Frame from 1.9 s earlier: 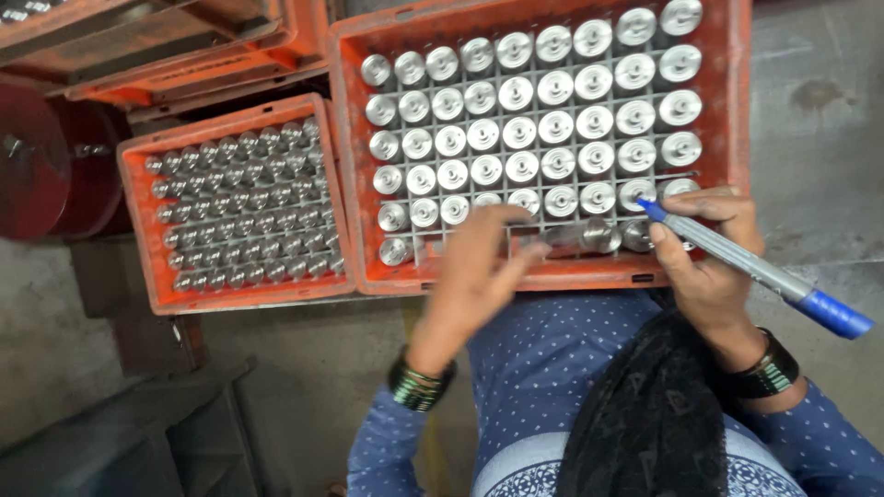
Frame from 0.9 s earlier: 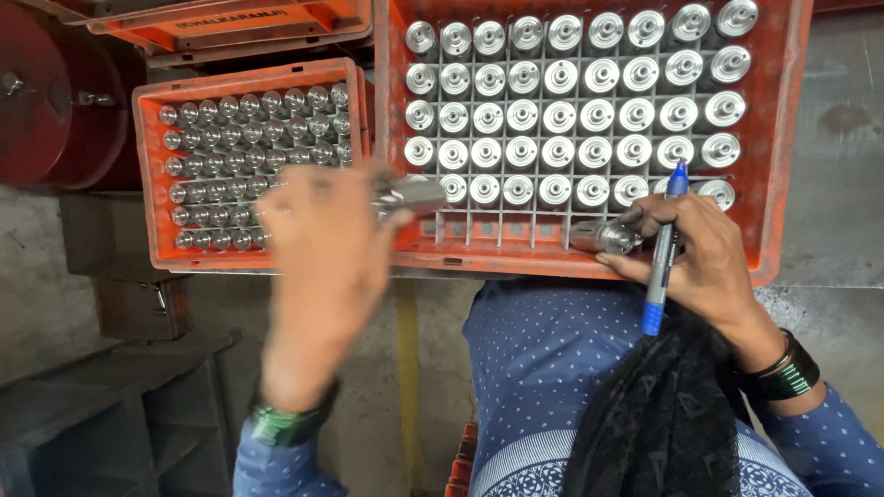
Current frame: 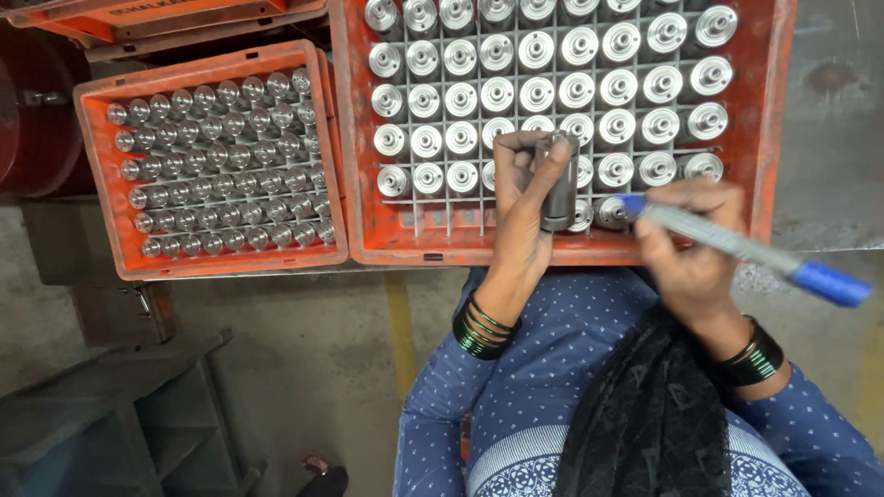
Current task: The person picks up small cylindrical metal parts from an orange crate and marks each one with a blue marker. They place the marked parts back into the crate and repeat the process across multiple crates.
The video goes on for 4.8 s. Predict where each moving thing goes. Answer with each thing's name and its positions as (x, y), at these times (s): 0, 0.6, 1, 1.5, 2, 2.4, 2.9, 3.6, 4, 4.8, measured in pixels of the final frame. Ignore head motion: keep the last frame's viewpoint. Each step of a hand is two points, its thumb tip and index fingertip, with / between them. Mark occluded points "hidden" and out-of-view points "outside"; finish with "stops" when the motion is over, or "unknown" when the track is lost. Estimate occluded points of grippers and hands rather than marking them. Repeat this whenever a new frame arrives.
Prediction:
blue and grey marker: (743, 248) (683, 260) (668, 261) (785, 227) (816, 169) (743, 154) (756, 163) (775, 258) (841, 172) outside
orange crate of metal cylinders: (552, 110) (552, 110) (552, 110) (552, 110) (552, 110) (541, 122) (540, 147) (566, 198) (632, 215) (821, 395)
steel cylindrical part: (558, 182) (547, 195) (547, 190) (524, 209) (514, 215) (508, 219) (520, 240) (528, 284) (609, 295) (683, 389)
steel cylindrical part: (579, 214) (579, 214) (579, 214) (579, 214) (579, 214) (579, 214) (567, 230) (578, 281) (694, 292) (798, 469)
left hand: (559, 151)/(539, 139) (530, 149)/(560, 148) (520, 142)/(548, 145) (542, 219)/(513, 182) (532, 221)/(516, 195) (343, 163)/(309, 156) (375, 143)/(334, 127) (396, 152)/(375, 146) (449, 215)/(424, 196) (713, 227)/(705, 208)
right hand: (637, 217)/(673, 196) (590, 216)/(615, 205) (583, 220)/(612, 208) (719, 173)/(766, 160) (743, 160)/(797, 130) (681, 168)/(688, 115) (700, 170)/(700, 124) (718, 246)/(727, 206) (786, 153)/(779, 132) (881, 465)/(864, 450)

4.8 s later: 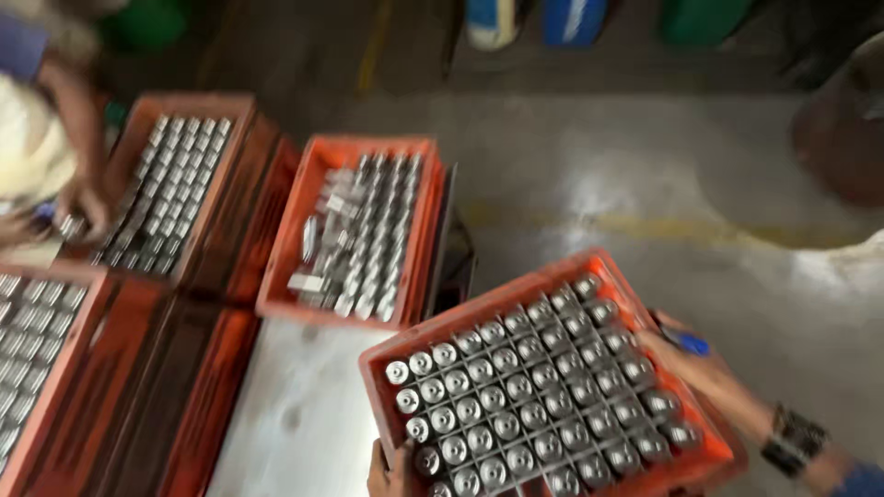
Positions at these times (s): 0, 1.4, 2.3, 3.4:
blue and grey marker: (682, 340) outside outside outside
orange crate of metal cylinders: (541, 407) (459, 20) outside outside
steel cylindrical part: (562, 483) (484, 52) outside outside
steel cylindrical part: (594, 471) (496, 11) outside outside
left hand: (408, 435)/(403, 422) (391, 90)/(376, 98) outside outside
right hand: (635, 338)/(635, 327) outside outside outside

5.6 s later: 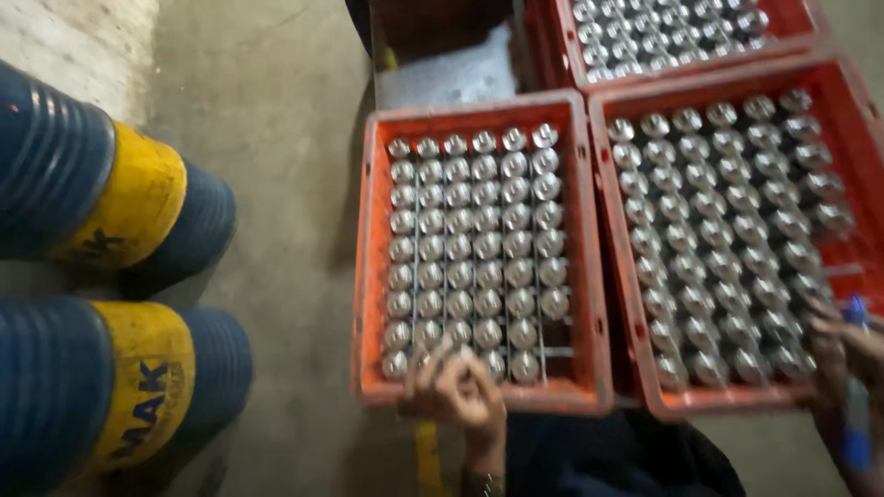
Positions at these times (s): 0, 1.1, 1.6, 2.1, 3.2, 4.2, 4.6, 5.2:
blue and grey marker: (856, 384) (582, 394) (573, 385) (523, 210) outside (843, 147) (785, 142) (767, 118)
orange crate of metal cylinders: (732, 242) (732, 242) (732, 242) (732, 242) (732, 242) (705, 223) (674, 213) (760, 212)
orange crate of metal cylinders: (477, 255) (483, 259) (483, 242) (455, 115) (446, 48) stops
steel cylindrical part: (833, 218) (833, 218) (833, 218) (833, 218) (833, 218) (822, 202) (789, 202) outside
steel cylindrical part: (825, 186) (825, 186) (825, 186) (825, 186) (825, 186) (822, 169) (789, 171) (876, 143)
left hand: (467, 349)/(459, 356) (435, 374)/(413, 366) (452, 357)/(447, 353) (418, 202)/(417, 197) (478, 368)/(456, 352) (573, 358)/(532, 375) (581, 370)/(535, 380) (870, 359)/(867, 392)
right hand: (801, 350)/(841, 337) (554, 378)/(571, 372) (547, 363)/(555, 353) (511, 176)/(520, 174) outside (800, 163)/(809, 147) (749, 175)/(752, 159) (735, 146)/(737, 124)

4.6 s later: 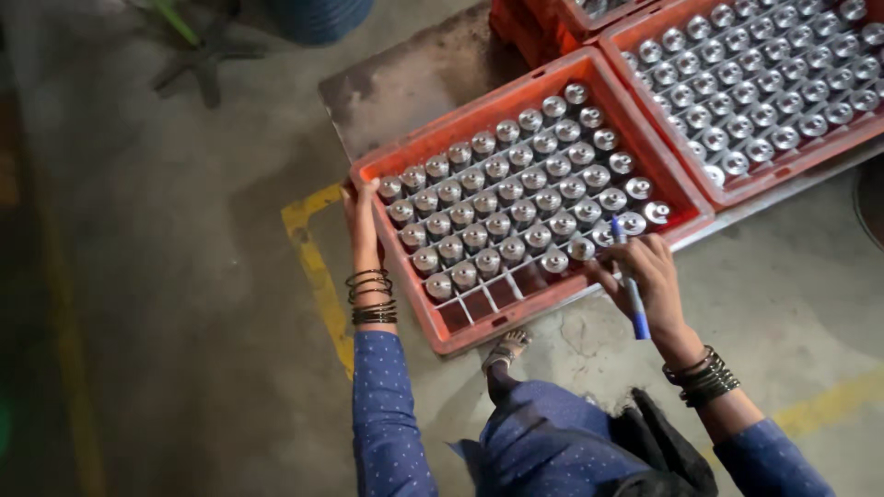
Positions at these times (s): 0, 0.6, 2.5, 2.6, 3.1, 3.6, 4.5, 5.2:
blue and grey marker: (630, 279) (635, 234) (568, 250) (605, 344) outside outside outside outside
orange crate of metal cylinders: (525, 200) (524, 213) (419, 58) (408, 55) hidden hidden hidden hidden
steel cylindrical part: (555, 261) (578, 270) hidden hidden hidden hidden hidden hidden
steel cylindrical part: (581, 250) (603, 255) hidden hidden hidden hidden hidden hidden
left hand: (372, 167)/(359, 153) (437, 324)/(411, 323) (377, 146)/(359, 124) (396, 164)/(365, 140) (787, 399)/(792, 364) outside outside outside
right hand: (592, 266)/(604, 257) (600, 220)/(615, 204) (561, 237)/(560, 243) (589, 337)/(595, 322) outside outside outside outside

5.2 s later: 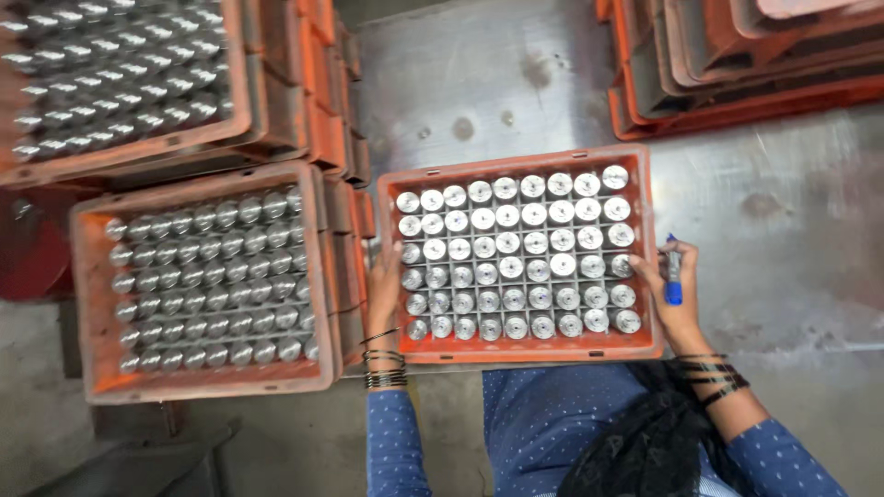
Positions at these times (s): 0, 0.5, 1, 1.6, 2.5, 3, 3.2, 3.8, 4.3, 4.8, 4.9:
blue and grey marker: (673, 271) (701, 276) (764, 266) (666, 354) (666, 424) (628, 448) (656, 417) (503, 225) (566, 314) (657, 411) (652, 402)
orange crate of metal cylinders: (518, 257) (532, 265) (572, 255) stops
steel cylindrical part: (407, 202) (422, 212) (448, 217) (469, 243) (528, 336) (520, 326) (524, 326) (456, 217) (446, 222) stops
steel cylindrical part: (431, 199) (450, 212) (474, 216) (473, 217) (471, 220) (471, 220) (471, 220) (477, 213) (498, 259) (514, 313) (517, 319)
steel cylindrical part: (454, 195) (471, 207) (497, 206) stops
steel cylindrical part: (479, 192) (497, 201) (522, 199) stops
left hand: (402, 232)/(399, 227) (408, 255)/(397, 262) (460, 225)/(436, 199) (461, 250)/(453, 219) (519, 296)/(538, 292) (495, 276)/(532, 286) (493, 272)/(535, 286) (467, 218)/(458, 195) (466, 240)/(508, 237) (502, 265)/(540, 270) (503, 272)/(540, 275)
right hand: (626, 251)/(661, 237) (646, 261)/(681, 243) (698, 248)/(757, 247) (640, 322)/(658, 307) (567, 357)/(587, 349) (550, 374)/(563, 364) (561, 359)/(575, 351) (484, 221)/(493, 201) (509, 309)/(543, 278) (561, 342)/(580, 332) (553, 335)/(573, 331)

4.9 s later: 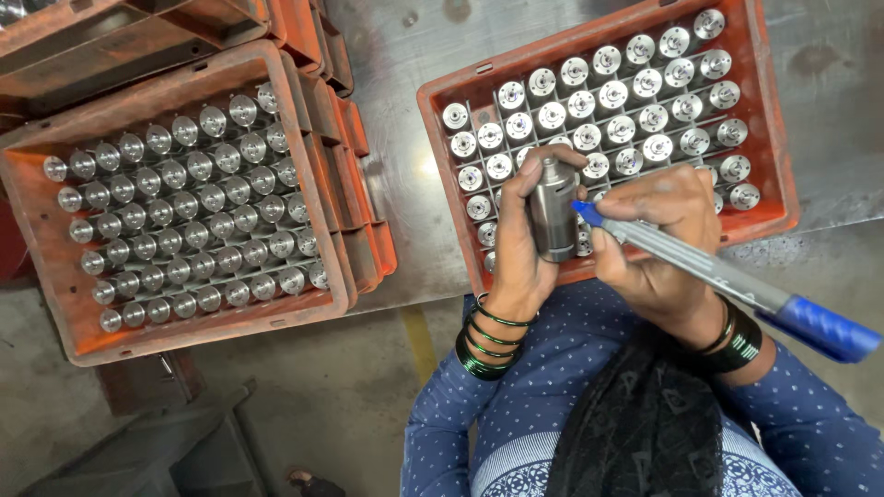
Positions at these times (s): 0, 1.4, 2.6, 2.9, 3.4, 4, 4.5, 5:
blue and grey marker: (721, 280) (529, 117) (695, 261) (697, 265) (672, 258) (575, 115) (571, 111) (671, 271)
steel cylindrical part: (555, 210) (492, 100) (484, 108) stops
steel cylindrical part: (511, 95) (517, 93) (546, 217) (543, 210) (540, 208) (509, 93) stops
steel cylindrical part: (543, 83) (543, 83) (543, 83) (543, 83) (543, 83) (543, 83) (548, 94) (559, 180)
left hand: (529, 165)/(571, 164) (497, 110)/(482, 76) (522, 172)/(552, 171) (503, 156)/(548, 163) (499, 154)/(546, 162) (523, 96)/(498, 73) (490, 94)/(479, 87) (513, 133)/(561, 138)
right hand: (594, 227)/(622, 215) (501, 114)/(512, 78) (576, 226)/(603, 212) (579, 228)/(599, 218) (575, 226)/(590, 212) (534, 106)/(552, 82) (529, 124)/(541, 85) (602, 223)/(627, 190)

